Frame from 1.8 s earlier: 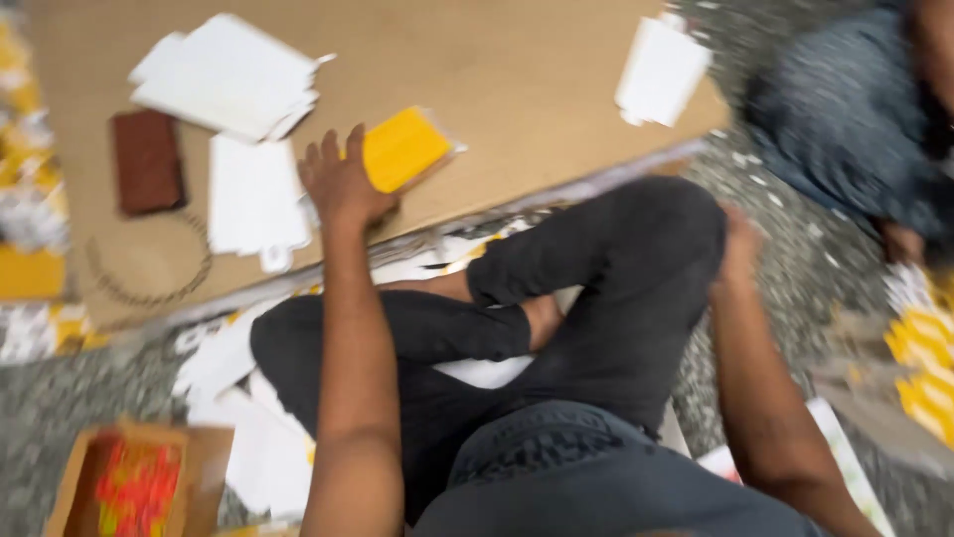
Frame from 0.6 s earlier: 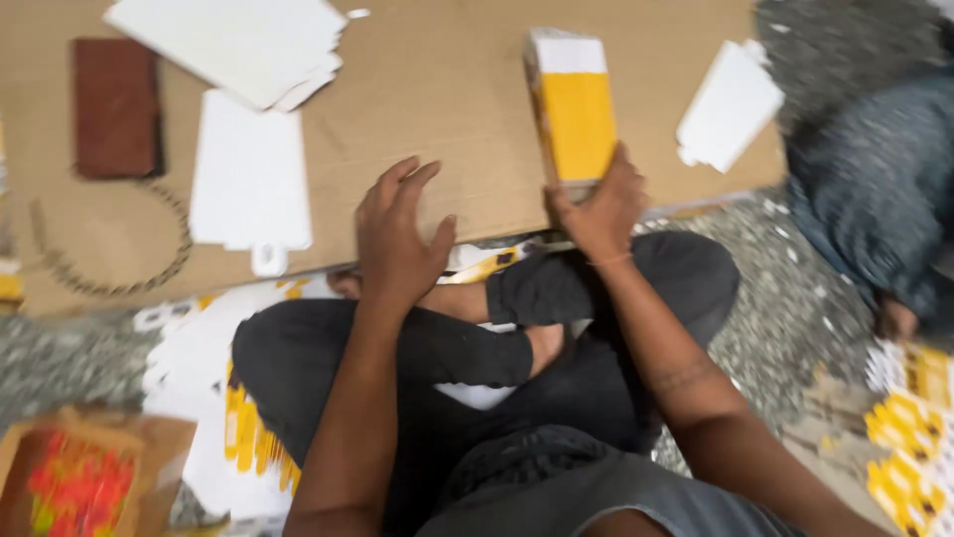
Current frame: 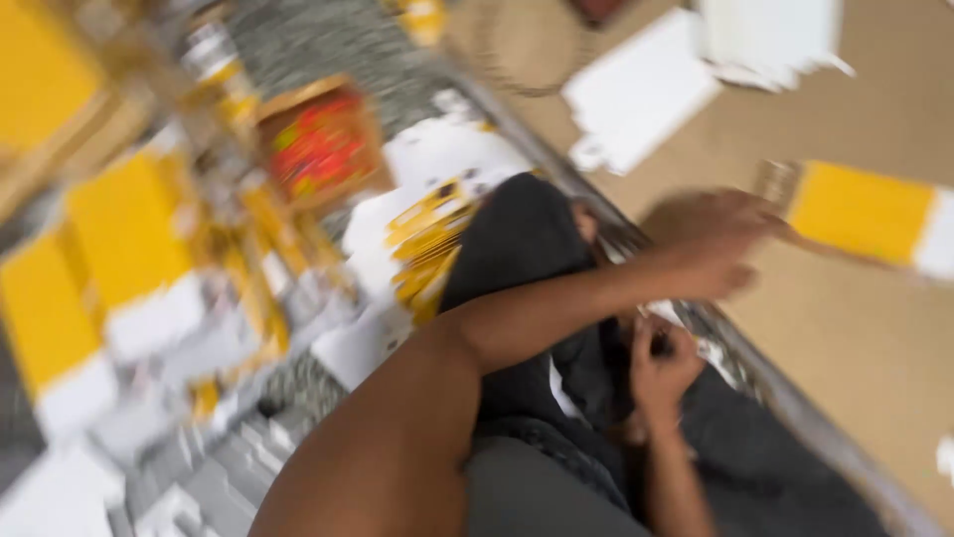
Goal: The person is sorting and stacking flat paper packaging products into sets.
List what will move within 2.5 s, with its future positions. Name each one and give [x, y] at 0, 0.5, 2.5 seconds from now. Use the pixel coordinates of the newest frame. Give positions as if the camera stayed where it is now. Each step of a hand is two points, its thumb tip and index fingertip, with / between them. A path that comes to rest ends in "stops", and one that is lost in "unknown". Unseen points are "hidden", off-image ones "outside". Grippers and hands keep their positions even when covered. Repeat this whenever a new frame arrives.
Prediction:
stack of yellow and white flat cartons: [865, 213] [798, 200] [660, 334]
left hand: [744, 277]/[783, 225] [799, 242]/[811, 215] [402, 34]/[390, 25]
right hand: [644, 323]/[654, 317] [578, 337]/[577, 326] [604, 377]/[610, 347]

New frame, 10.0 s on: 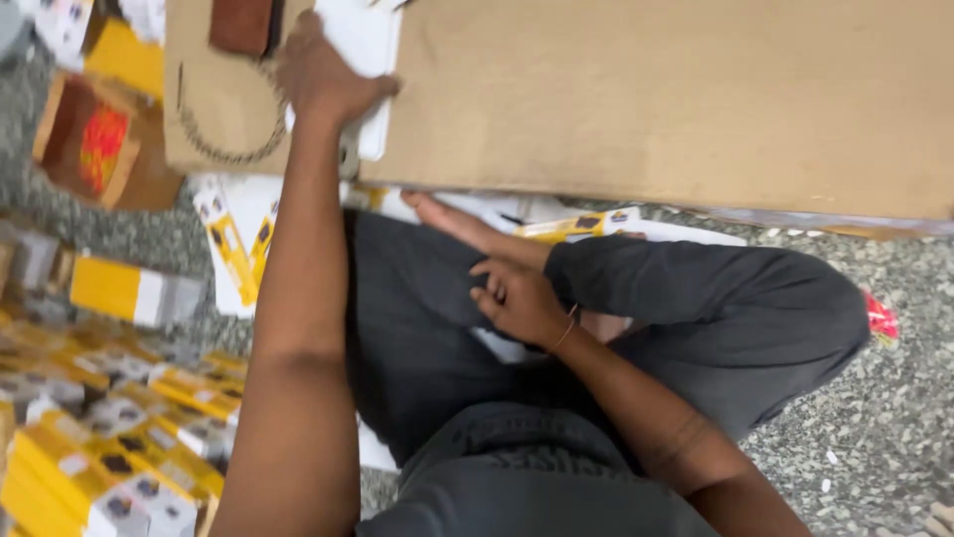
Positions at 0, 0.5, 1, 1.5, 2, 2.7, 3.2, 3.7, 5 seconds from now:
stack of narrow white carton blanks with hang tabs: [358, 60] [459, 106] [469, 122] stops
stack of wide white carton blanks: hidden outside outside outside outside outside [537, 159] [549, 124] [555, 126]
left hand: [404, 80]/[312, 4] [491, 134]/[410, 52] outside outside outside [382, 76]/[365, 28] [434, 122]/[455, 83] [470, 122]/[467, 111] [470, 132]/[467, 104]
right hand: [476, 294]/[476, 276] [466, 284]/[469, 246] [460, 306]/[457, 274] [450, 317]/[448, 283] [453, 325]/[450, 291] [727, 124]/[746, 93] [633, 192]/[621, 135] [610, 166]/[619, 121] [624, 165]/[639, 118]

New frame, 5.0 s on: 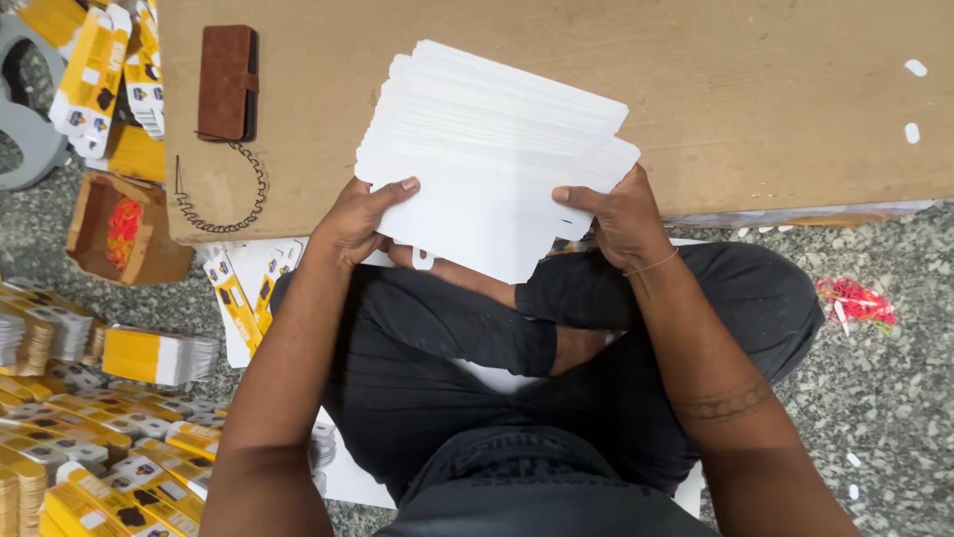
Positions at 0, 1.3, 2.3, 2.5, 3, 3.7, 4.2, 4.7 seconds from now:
stack of wide white carton blanks: [492, 164] outside hidden hidden [337, 41] [337, 41] hidden hidden
bunch of yellow and white flat cartons: hidden hidden hidden [385, 403] [397, 358] [401, 337] [387, 325] [129, 359]
left hand: [415, 182]/[417, 156] outside [302, 371]/[307, 347] [371, 369]/[373, 355] [393, 356]/[386, 332] [437, 342]/[436, 319] [433, 328]/[434, 313] [183, 374]/[167, 332]
right hand: [558, 191]/[568, 145] [591, 153]/[601, 137] [533, 201]/[533, 190] [528, 258]/[524, 247] [517, 281]/[510, 272] [518, 272]/[514, 265] [511, 271]/[505, 263] [464, 295]/[459, 264]

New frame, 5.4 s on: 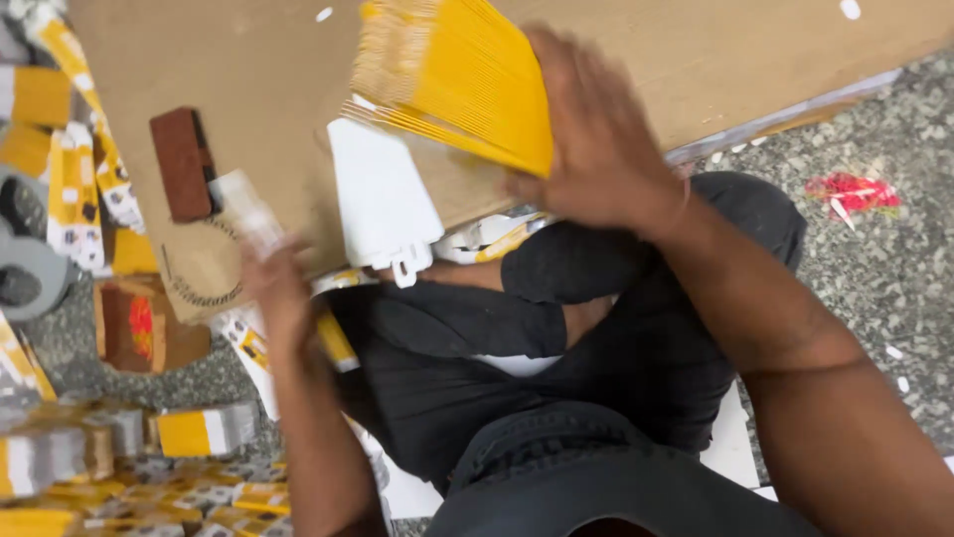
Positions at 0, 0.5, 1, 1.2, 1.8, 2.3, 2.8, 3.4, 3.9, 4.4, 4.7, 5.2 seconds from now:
bunch of yellow and white flat cartons: [462, 82] [490, 99] [479, 106] [494, 125] [484, 157] [479, 188] [475, 174] [417, 79] [475, 61] [468, 98] [462, 114] [451, 103]
left hand: [287, 249]/[270, 236] [463, 212]/[422, 169] [492, 159]/[448, 77] [493, 171]/[510, 94] [366, 126]/[350, 129] [399, 126]/[417, 107] [415, 135]/[420, 120] [340, 32]/[335, 38] [345, 68]/[344, 55] [462, 158]/[423, 56] [450, 171]/[414, 69] [429, 153]/[374, 109]
right hand: [509, 180]/[537, 31] [500, 145]/[513, 48] [503, 159]/[524, 92] [514, 189]/[505, 79] [501, 220]/[521, 145] [501, 252]/[513, 184] [499, 230]/[508, 156] [411, 431]/[412, 301] [486, 137]/[484, 31] [510, 140]/[524, 20] [490, 97]/outside [466, 148]/[487, 91]

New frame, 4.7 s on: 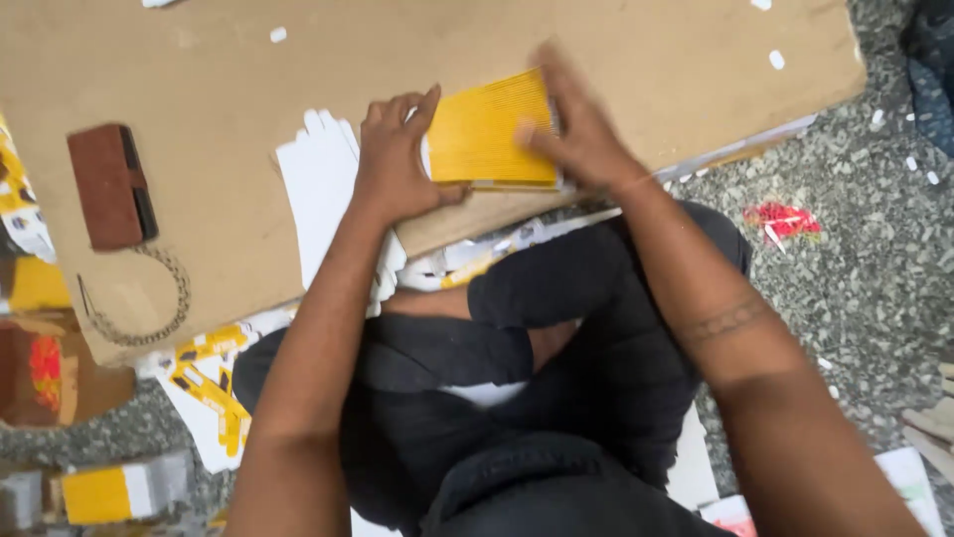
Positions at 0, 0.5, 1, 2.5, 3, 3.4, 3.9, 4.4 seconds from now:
bunch of yellow and white flat cartons: [480, 137] [467, 124] [444, 151] [455, 162] stops
left hand: [458, 191]/[435, 85] [436, 170]/[390, 119] [463, 135]/[401, 71] [448, 132]/[426, 113] [443, 137]/[432, 120] [444, 134]/[428, 119] [439, 141]/[431, 122] [437, 147]/[430, 127]
right hand: [511, 125]/[549, 30] [475, 170]/[503, 117] [476, 156]/[472, 97] [465, 143]/[473, 123] [473, 139]/[470, 124] [464, 142]/[467, 126] [447, 154]/[466, 130] [444, 156]/[462, 131]

